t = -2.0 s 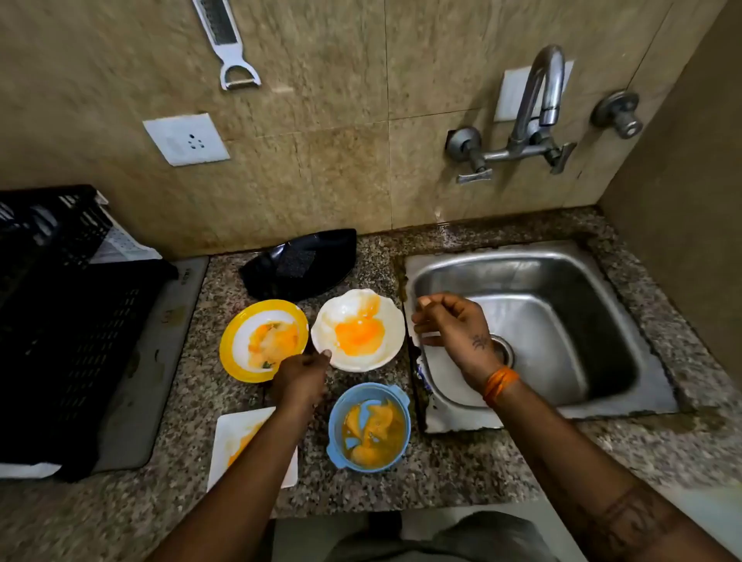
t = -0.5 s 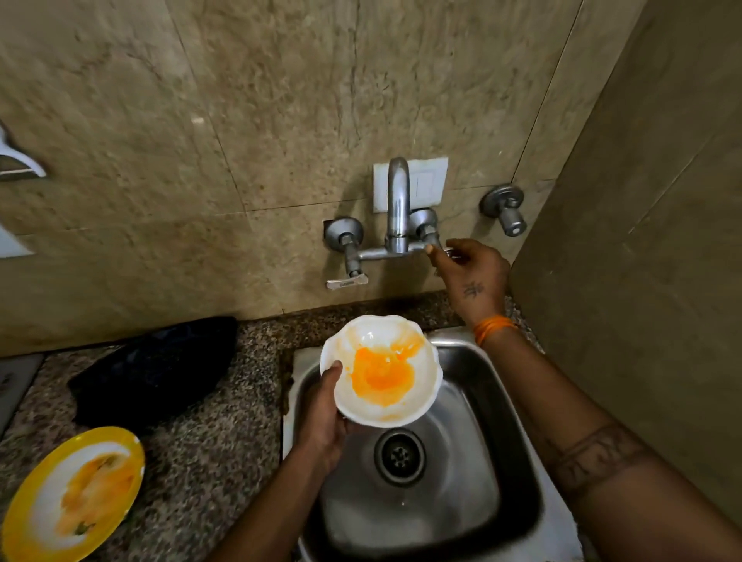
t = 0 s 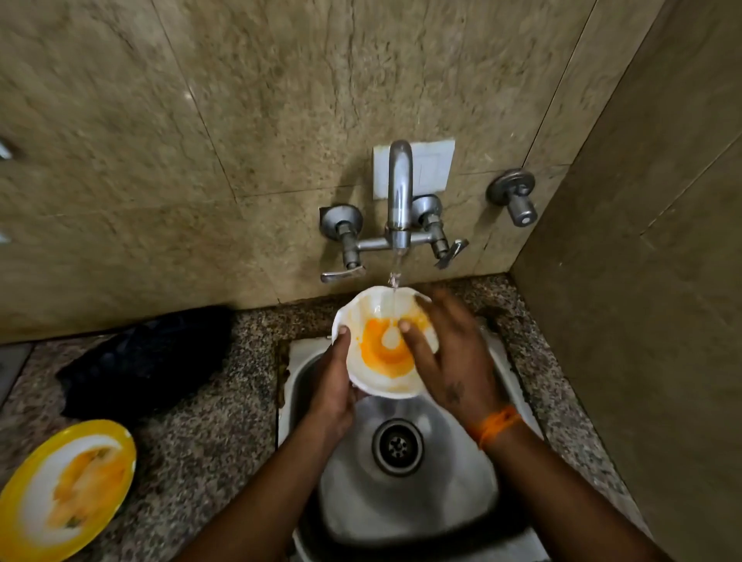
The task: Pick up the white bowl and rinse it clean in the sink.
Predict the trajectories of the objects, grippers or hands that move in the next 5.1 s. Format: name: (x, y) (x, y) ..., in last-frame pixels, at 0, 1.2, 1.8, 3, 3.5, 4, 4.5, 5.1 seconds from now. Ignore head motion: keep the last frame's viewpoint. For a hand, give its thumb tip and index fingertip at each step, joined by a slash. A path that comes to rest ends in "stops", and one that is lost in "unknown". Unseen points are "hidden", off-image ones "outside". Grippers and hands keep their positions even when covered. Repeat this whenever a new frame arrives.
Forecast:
white scalloped bowl: (386, 342) (411, 337) (384, 331) (379, 348) (380, 345) (373, 344) (385, 351) (372, 412)
left hand: (348, 331)/(371, 336) (367, 320)/(376, 333) (368, 337)/(349, 316) (348, 334)/(350, 323) (347, 323)/(352, 320) (345, 339)/(355, 332) (339, 318)/(358, 315) (333, 356)/(338, 364)
right hand: (406, 318)/(416, 294) (348, 383)/(353, 333) (402, 405)/(374, 378) (433, 358)/(407, 333) (428, 380)/(413, 352) (441, 372)/(402, 340) (409, 414)/(390, 395) (383, 446)/(378, 410)

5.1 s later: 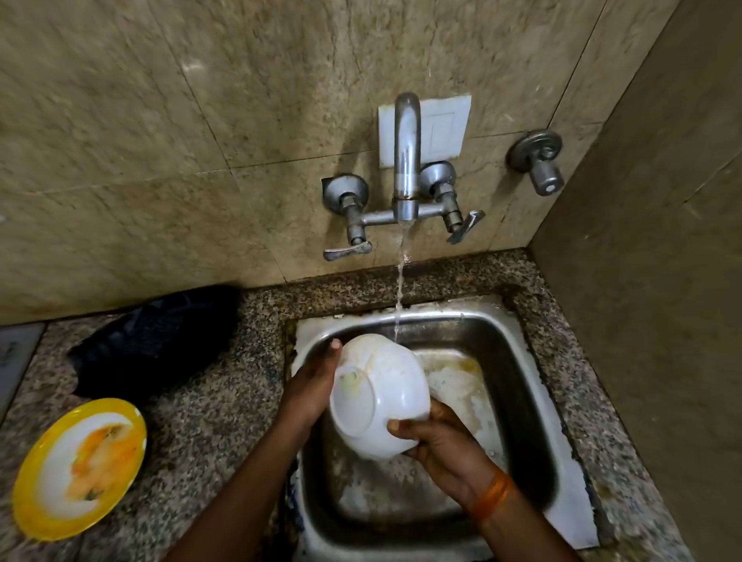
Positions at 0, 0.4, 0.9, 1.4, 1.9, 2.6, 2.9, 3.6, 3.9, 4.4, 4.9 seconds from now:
white scalloped bowl: (379, 395) (387, 376) (426, 327) (406, 306) (397, 312) (389, 319) (386, 326) (376, 316) (383, 312) (385, 313) (373, 316)
left hand: (338, 338)/(345, 345) (342, 322)/(360, 341) (378, 297)/(386, 297) (366, 286)/(370, 282) (363, 290)/(354, 280) (353, 308)/(347, 290) (350, 312)/(347, 295) (346, 318)/(334, 302) (345, 311)/(340, 296) (375, 312)/(356, 299) (338, 312)/(338, 301)
right hand: (390, 431)/(386, 393) (392, 417)/(387, 383) (360, 381)/(368, 329) (367, 355)/(362, 316) (350, 390)/(348, 338) (429, 386)/(407, 337) (418, 394)/(388, 354) (430, 365)/(398, 330) (389, 399)/(371, 360) (405, 373)/(385, 345) (406, 381)/(391, 343)

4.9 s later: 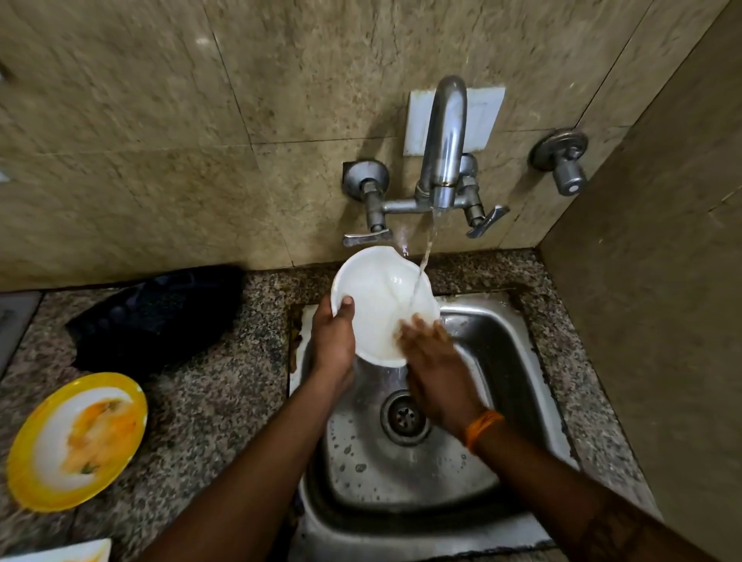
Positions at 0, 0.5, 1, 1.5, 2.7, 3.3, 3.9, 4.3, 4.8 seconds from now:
white scalloped bowl: (384, 305) (389, 319) (383, 325) (406, 330) (412, 364) (447, 315) (403, 296) (382, 289) (380, 326)
left hand: (350, 298)/(349, 288) (356, 290)/(358, 294) (358, 333)/(347, 305) (379, 310)/(380, 298) (387, 331)/(402, 319) (421, 262)/(410, 255) (371, 302)/(368, 299) (353, 292)/(351, 282) (326, 274)/(355, 286)
right hand: (412, 372)/(400, 333) (435, 371)/(408, 341) (438, 362)/(420, 332) (392, 372)/(413, 317) (432, 330)/(428, 313) (475, 323)/(469, 318) (392, 348)/(403, 316) (415, 344)/(402, 304) (396, 339)/(389, 330)

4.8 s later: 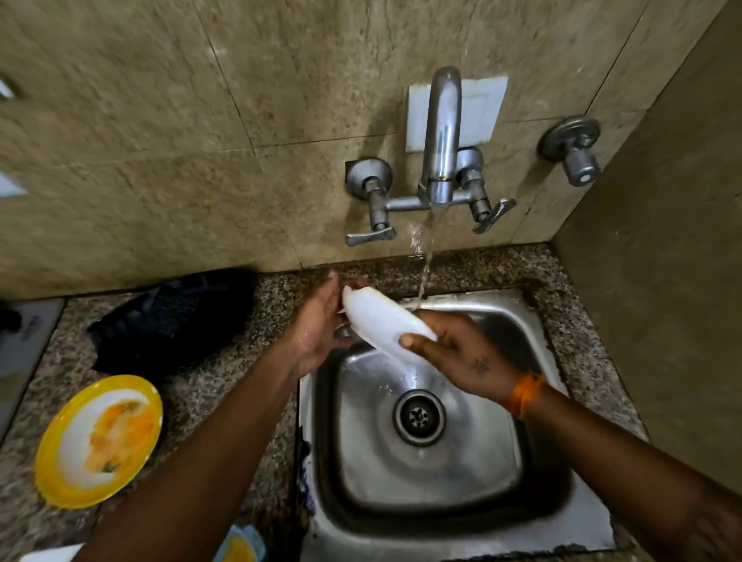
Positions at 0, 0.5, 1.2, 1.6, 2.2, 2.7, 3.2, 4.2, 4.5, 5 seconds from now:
white scalloped bowl: (387, 326) (431, 387) (403, 336) (407, 338) (424, 335) (437, 332) (445, 310) (383, 306) (414, 331) (397, 307)
left hand: (333, 275)/(362, 286) (409, 385)/(411, 358) (401, 341)/(396, 317) (392, 319)/(401, 307) (456, 264)/(441, 260) (401, 275)/(417, 292) (404, 300)/(414, 292) (335, 317)/(352, 304) (364, 330)/(372, 317) (360, 318)/(366, 308)
right hand: (402, 338)/(396, 329) (468, 327)/(450, 340) (403, 308)/(407, 276) (417, 300)/(420, 304) (430, 329)/(420, 322) (489, 312)/(469, 305) (390, 313)/(405, 274) (382, 345)/(408, 290) (424, 264)/(420, 273) (431, 307)/(447, 283)

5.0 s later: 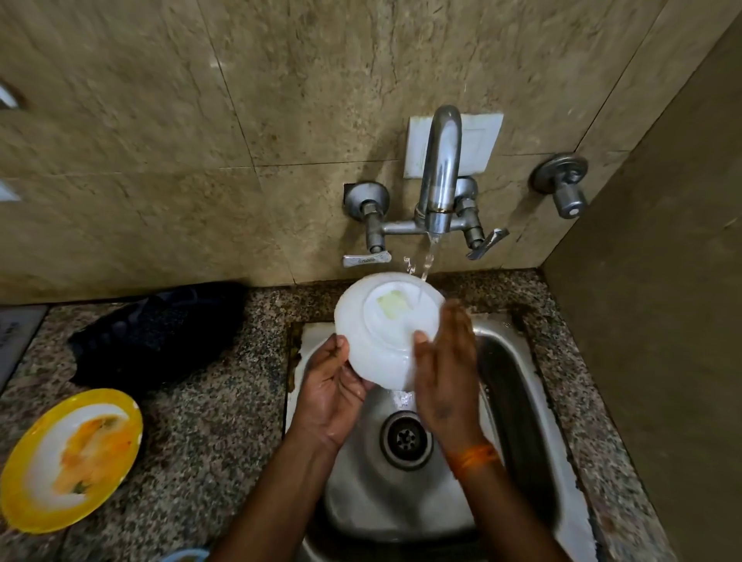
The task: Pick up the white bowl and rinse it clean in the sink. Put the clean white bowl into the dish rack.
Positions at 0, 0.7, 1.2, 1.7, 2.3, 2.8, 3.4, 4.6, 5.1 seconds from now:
white scalloped bowl: (388, 329) (409, 350) (413, 376) (369, 334) (456, 351) (432, 391) (458, 388) outside outside
left hand: (352, 339)/(357, 329) (371, 359)/(383, 347) (355, 341)/(355, 325) (354, 362)/(353, 334) (413, 348)/(409, 327) (369, 402)/(412, 354) (390, 410)/(425, 352) outside outside
right hand: (423, 331)/(439, 307) (364, 410)/(373, 344) (450, 361)/(445, 348) (408, 312)/(399, 305) (494, 253)/(486, 241) (498, 303)/(481, 272) (509, 398)/(496, 356) outside outside

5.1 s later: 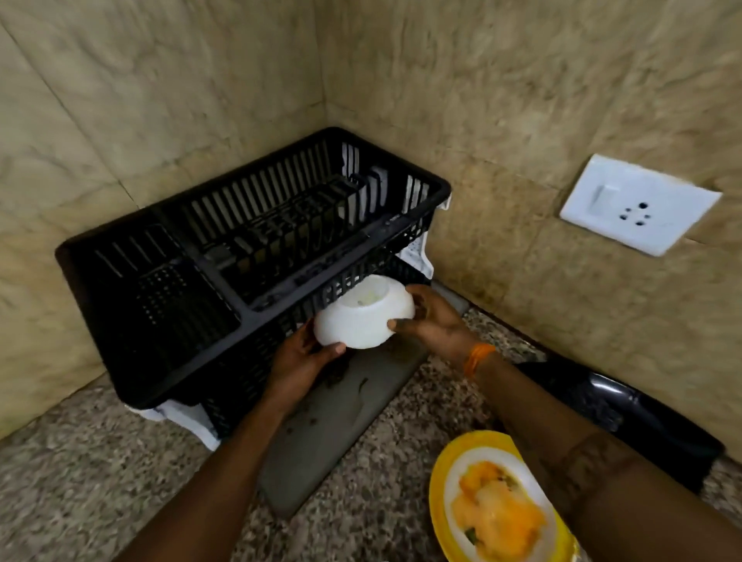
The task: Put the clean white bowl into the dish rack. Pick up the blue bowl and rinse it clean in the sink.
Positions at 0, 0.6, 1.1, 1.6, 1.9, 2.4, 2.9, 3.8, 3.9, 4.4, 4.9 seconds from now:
left hand: (343, 347)/(330, 315) (356, 320)/(333, 306) (386, 344)/(369, 318) outside outside outside outside outside outside outside outside
right hand: (388, 322)/(401, 293) (384, 297)/(391, 280) (421, 329)/(424, 319) outside outside outside outside outside outside outside outside

